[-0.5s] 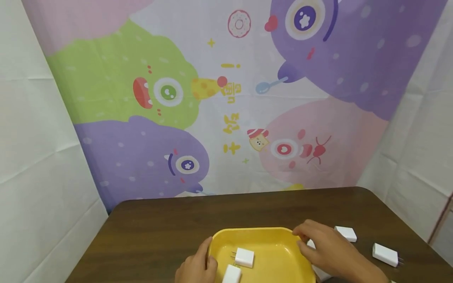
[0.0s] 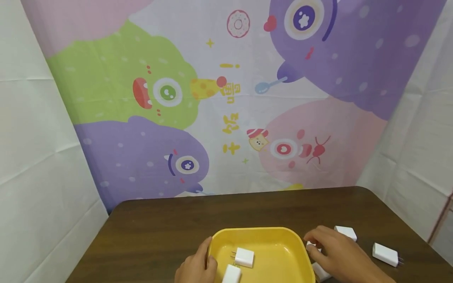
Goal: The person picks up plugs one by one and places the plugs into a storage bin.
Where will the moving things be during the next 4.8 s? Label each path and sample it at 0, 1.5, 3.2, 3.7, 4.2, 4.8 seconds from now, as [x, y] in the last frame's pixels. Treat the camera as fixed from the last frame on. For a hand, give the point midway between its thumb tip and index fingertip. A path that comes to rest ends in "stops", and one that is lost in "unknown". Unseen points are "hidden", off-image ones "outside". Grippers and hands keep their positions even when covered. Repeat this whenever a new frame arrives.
right hand: [300, 241] [325, 269] outside stops

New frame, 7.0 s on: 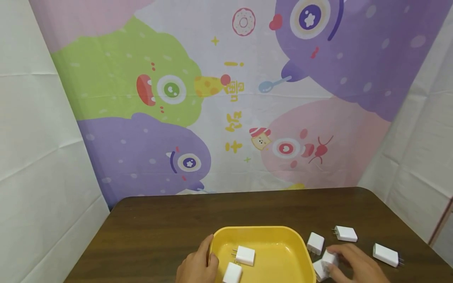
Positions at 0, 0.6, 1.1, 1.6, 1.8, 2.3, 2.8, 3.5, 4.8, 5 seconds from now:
white plug adapter: [329, 260] [317, 255] [305, 252] [296, 249] [295, 249] [293, 251] [287, 246] [279, 245] [266, 264] [266, 264]
right hand: [317, 254] [307, 250] [296, 245] [288, 242] [287, 242] [286, 245] [280, 240] [272, 240] [267, 245] [272, 239]

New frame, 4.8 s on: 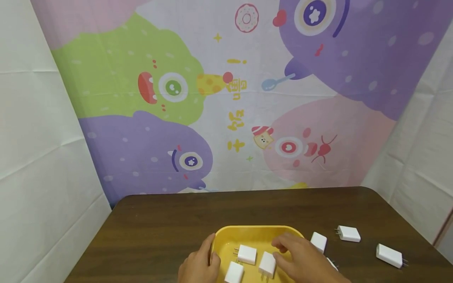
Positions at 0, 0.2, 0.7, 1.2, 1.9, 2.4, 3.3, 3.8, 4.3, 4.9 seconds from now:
white plug adapter: [349, 233] [349, 233] [349, 233] [349, 233] [349, 233] [349, 233] [349, 233] [349, 233] [345, 229] [344, 226]
right hand: [269, 245] [274, 239] [291, 234] [312, 242] [334, 250] [343, 262] [336, 247] [334, 241] [336, 228] [333, 221]

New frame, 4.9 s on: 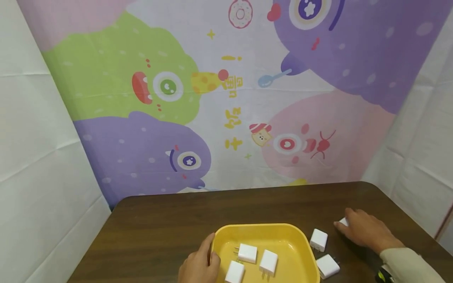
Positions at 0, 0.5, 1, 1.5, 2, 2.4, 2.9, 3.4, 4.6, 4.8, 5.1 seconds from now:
white plug adapter: [344, 222] [343, 222] [344, 226] [343, 228] [340, 230] [338, 233] [334, 233] [330, 234] [327, 234] stops
right hand: [333, 217] [333, 216] [335, 224] [334, 224] [330, 226] [327, 227] [323, 228] [319, 228] [313, 227] [313, 227] [311, 223]

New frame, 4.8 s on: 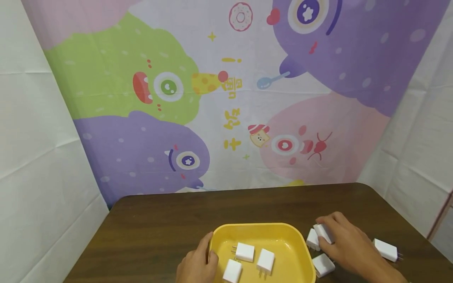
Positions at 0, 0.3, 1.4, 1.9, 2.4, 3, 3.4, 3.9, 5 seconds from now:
white plug adapter: [323, 233] [322, 230] [306, 229] [300, 233] [287, 242] [276, 257] [274, 264] [277, 280] [277, 280]
right hand: [309, 226] [308, 222] [295, 224] [289, 229] [277, 237] [265, 250] [263, 256] [266, 260] [277, 249]

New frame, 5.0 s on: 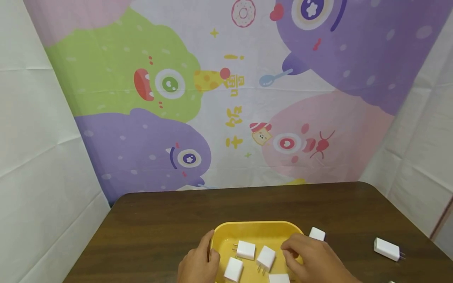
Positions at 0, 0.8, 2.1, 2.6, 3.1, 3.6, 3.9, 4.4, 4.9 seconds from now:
right hand: [278, 248] [298, 240] [298, 257] [300, 254] [304, 260] [311, 263] [309, 262] [308, 258] [311, 252]

